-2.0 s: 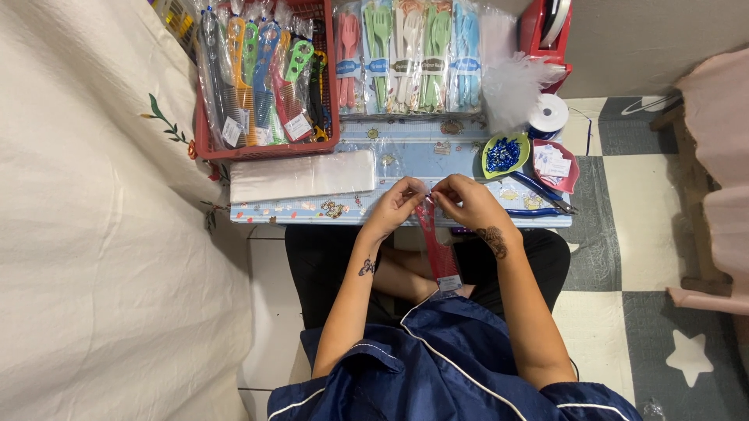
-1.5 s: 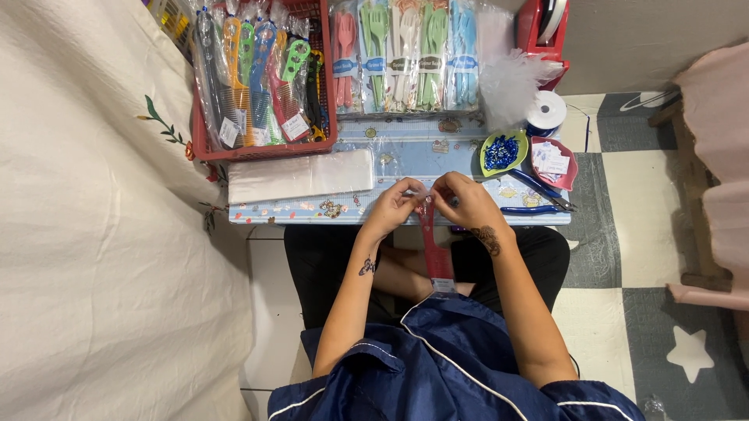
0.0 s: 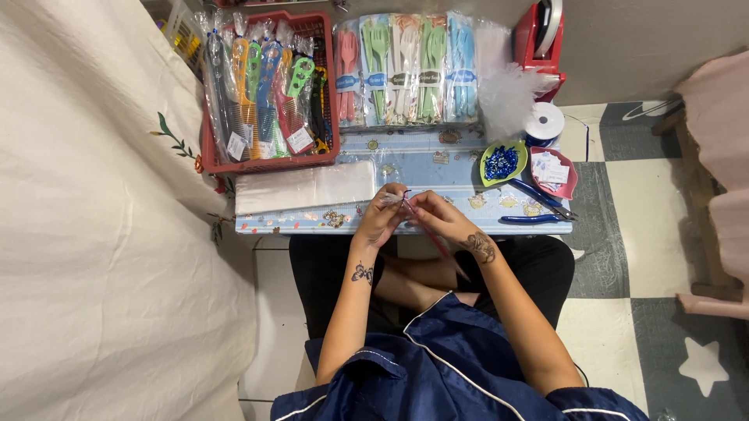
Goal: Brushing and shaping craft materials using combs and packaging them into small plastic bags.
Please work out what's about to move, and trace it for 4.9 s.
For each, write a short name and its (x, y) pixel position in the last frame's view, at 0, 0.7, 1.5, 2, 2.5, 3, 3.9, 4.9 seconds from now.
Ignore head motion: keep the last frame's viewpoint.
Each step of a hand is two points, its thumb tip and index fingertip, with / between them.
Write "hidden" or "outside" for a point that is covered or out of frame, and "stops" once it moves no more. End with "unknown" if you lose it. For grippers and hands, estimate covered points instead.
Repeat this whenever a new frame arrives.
red comb in clear plastic sleeve: (435, 239) (448, 244) (443, 238) (423, 211) (425, 218) (438, 230) (444, 254) (437, 234)
left hand: (402, 198)/(398, 193) (404, 196)/(405, 189) (401, 196)/(401, 191) (402, 195)/(403, 190) (399, 199)/(400, 195) (398, 198)/(399, 193) (395, 198)/(396, 197) (413, 202)/(411, 202)
right hand: (419, 212)/(412, 207) (418, 211)/(414, 215) (416, 219)/(418, 209) (418, 216)/(416, 198) (415, 221)/(408, 192) (413, 219)/(404, 191) (427, 223)/(408, 216) (430, 238)/(428, 225)

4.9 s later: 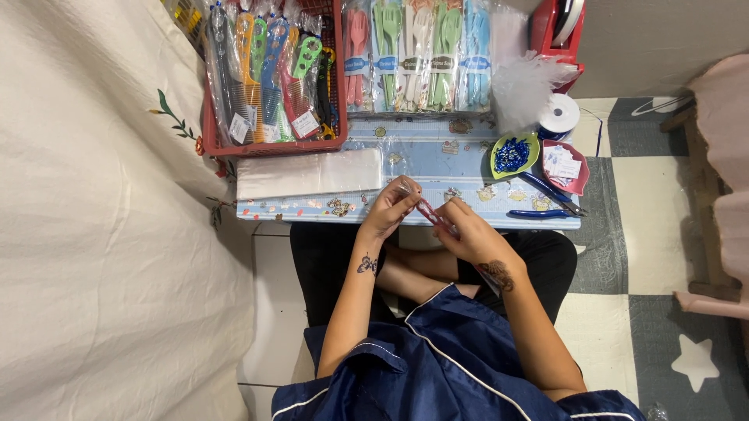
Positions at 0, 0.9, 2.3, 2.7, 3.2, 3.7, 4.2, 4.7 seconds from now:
red comb in clear plastic sleeve: (445, 227) (456, 253) (444, 221) (444, 222) (457, 242) (458, 253) (459, 238) (448, 211)
left hand: (421, 193)/(420, 192) (423, 198)/(423, 196) (419, 193)/(423, 179) (420, 196)/(425, 180) (419, 197)/(422, 181) (424, 199)/(424, 184) (422, 193)/(426, 180) (427, 225)/(426, 222)
right hand: (438, 231)/(437, 218) (437, 224)/(429, 226) (437, 222)/(439, 210) (439, 222)/(440, 194) (440, 235)/(444, 220) (437, 243)/(449, 236) (443, 217)/(445, 217) (453, 199)/(454, 196)

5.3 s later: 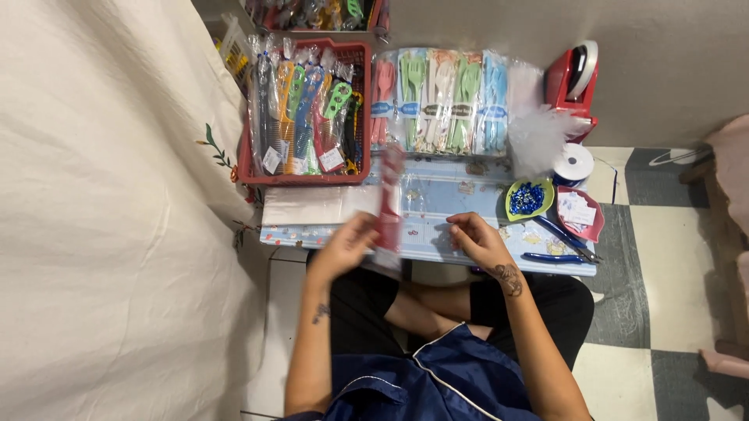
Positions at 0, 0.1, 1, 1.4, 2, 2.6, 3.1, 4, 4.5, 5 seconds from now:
red comb in clear plastic sleeve: (390, 208) (328, 147) (269, 96) (272, 100) (271, 111) stops
clear plastic bag: hidden hidden hidden hidden hidden hidden hidden (533, 304) (534, 325) (478, 315)
left hand: (376, 236)/(376, 220) (322, 192)/(320, 179) (312, 130)/(285, 88) (315, 135)/(291, 99) (288, 132)/(269, 93) (369, 347)/(346, 311) (368, 337)/(345, 299) (482, 272)/(491, 215) (512, 281)/(512, 271) (463, 312)/(467, 304)
right hand: (458, 227)/(451, 218) (454, 228)/(448, 219) (452, 227)/(448, 220) (451, 227)/(446, 221) (447, 228)/(442, 224) (449, 228)/(444, 221) (529, 116)/(531, 107) (529, 223)/(527, 191) (519, 263)/(516, 252) (495, 305)/(503, 305)

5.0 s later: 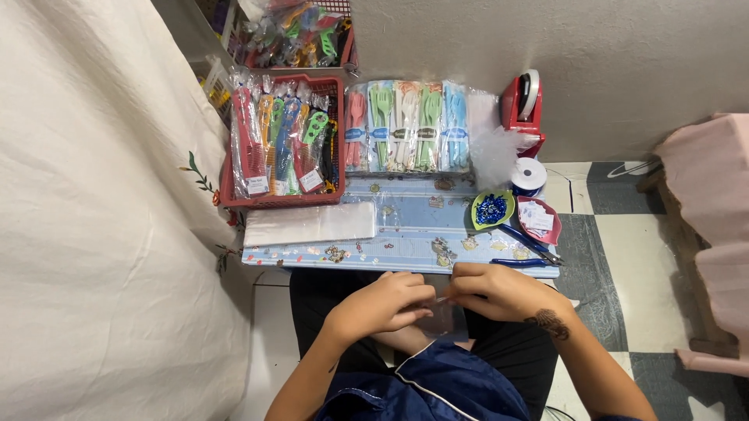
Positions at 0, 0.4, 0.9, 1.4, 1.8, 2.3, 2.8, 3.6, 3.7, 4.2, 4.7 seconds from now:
clear plastic bag: (440, 313) (435, 324) (435, 309) (431, 311) (431, 315) (425, 315) (376, 317) (340, 322) stops
left hand: (427, 311)/(430, 304) (427, 322)/(420, 315) (429, 319)/(424, 270) (430, 317)/(436, 307) (428, 319)/(434, 306) (427, 321)/(430, 307) (379, 321)/(383, 307) (341, 327)/(346, 312) stops
right hand: (455, 304)/(463, 303) (459, 328)/(460, 320) (460, 315)/(461, 306) (549, 223)/(549, 206) (551, 227)/(543, 208) (547, 228)/(541, 198) (491, 212)/(487, 194) (341, 176)/(334, 169) (342, 175)/(340, 168) (329, 171)/(323, 163) (326, 172)/(325, 164)

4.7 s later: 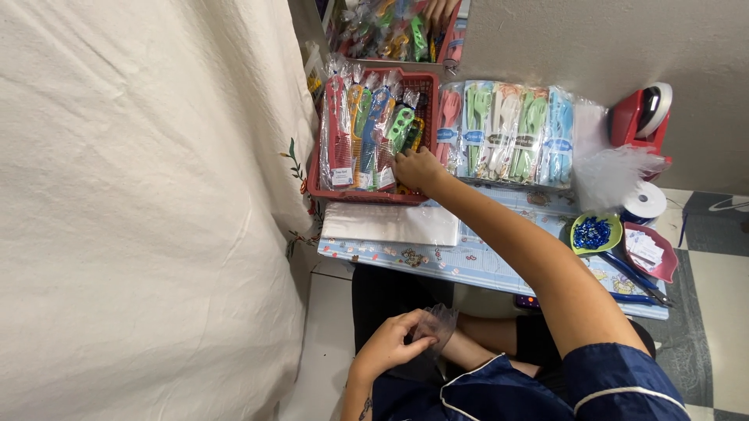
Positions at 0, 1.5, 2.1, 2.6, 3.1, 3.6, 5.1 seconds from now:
clear plastic bag: (427, 337) (432, 319) (511, 313) (528, 319) (525, 321) (541, 319) (492, 293)
yellow comb: (408, 153) (564, 196) (732, 247) outside (731, 267) (595, 266) (492, 285)
left hand: (432, 342)/(434, 326) (443, 315)/(448, 303) (527, 310)/(533, 297) (543, 320)/(552, 307) (547, 320)/(554, 306) (564, 304)/(555, 306) (505, 262)/(501, 253)
right hand: (403, 170)/(402, 161) (628, 149)/(621, 132) outside outside outside (616, 233)/(589, 235) (555, 295)/(552, 289)

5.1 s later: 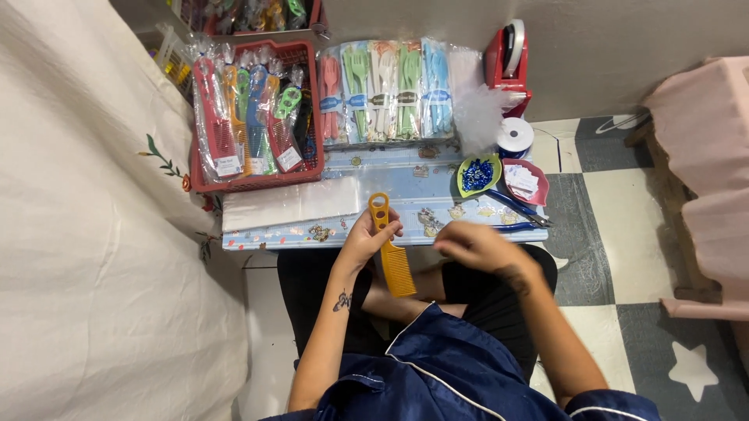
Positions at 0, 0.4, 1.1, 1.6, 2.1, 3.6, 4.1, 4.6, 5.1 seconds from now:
small white paper label: hidden hidden hidden hidden (528, 177) (403, 177) (405, 165) (406, 167) (391, 193)
right hand: (444, 244)/(443, 239) (527, 189)/(527, 172) (529, 190)/(519, 171) (524, 193)/(519, 169) (534, 184)/(536, 175) (409, 173)/(407, 163) (411, 159)/(407, 149) (415, 161)/(410, 151) (391, 187)/(390, 181)

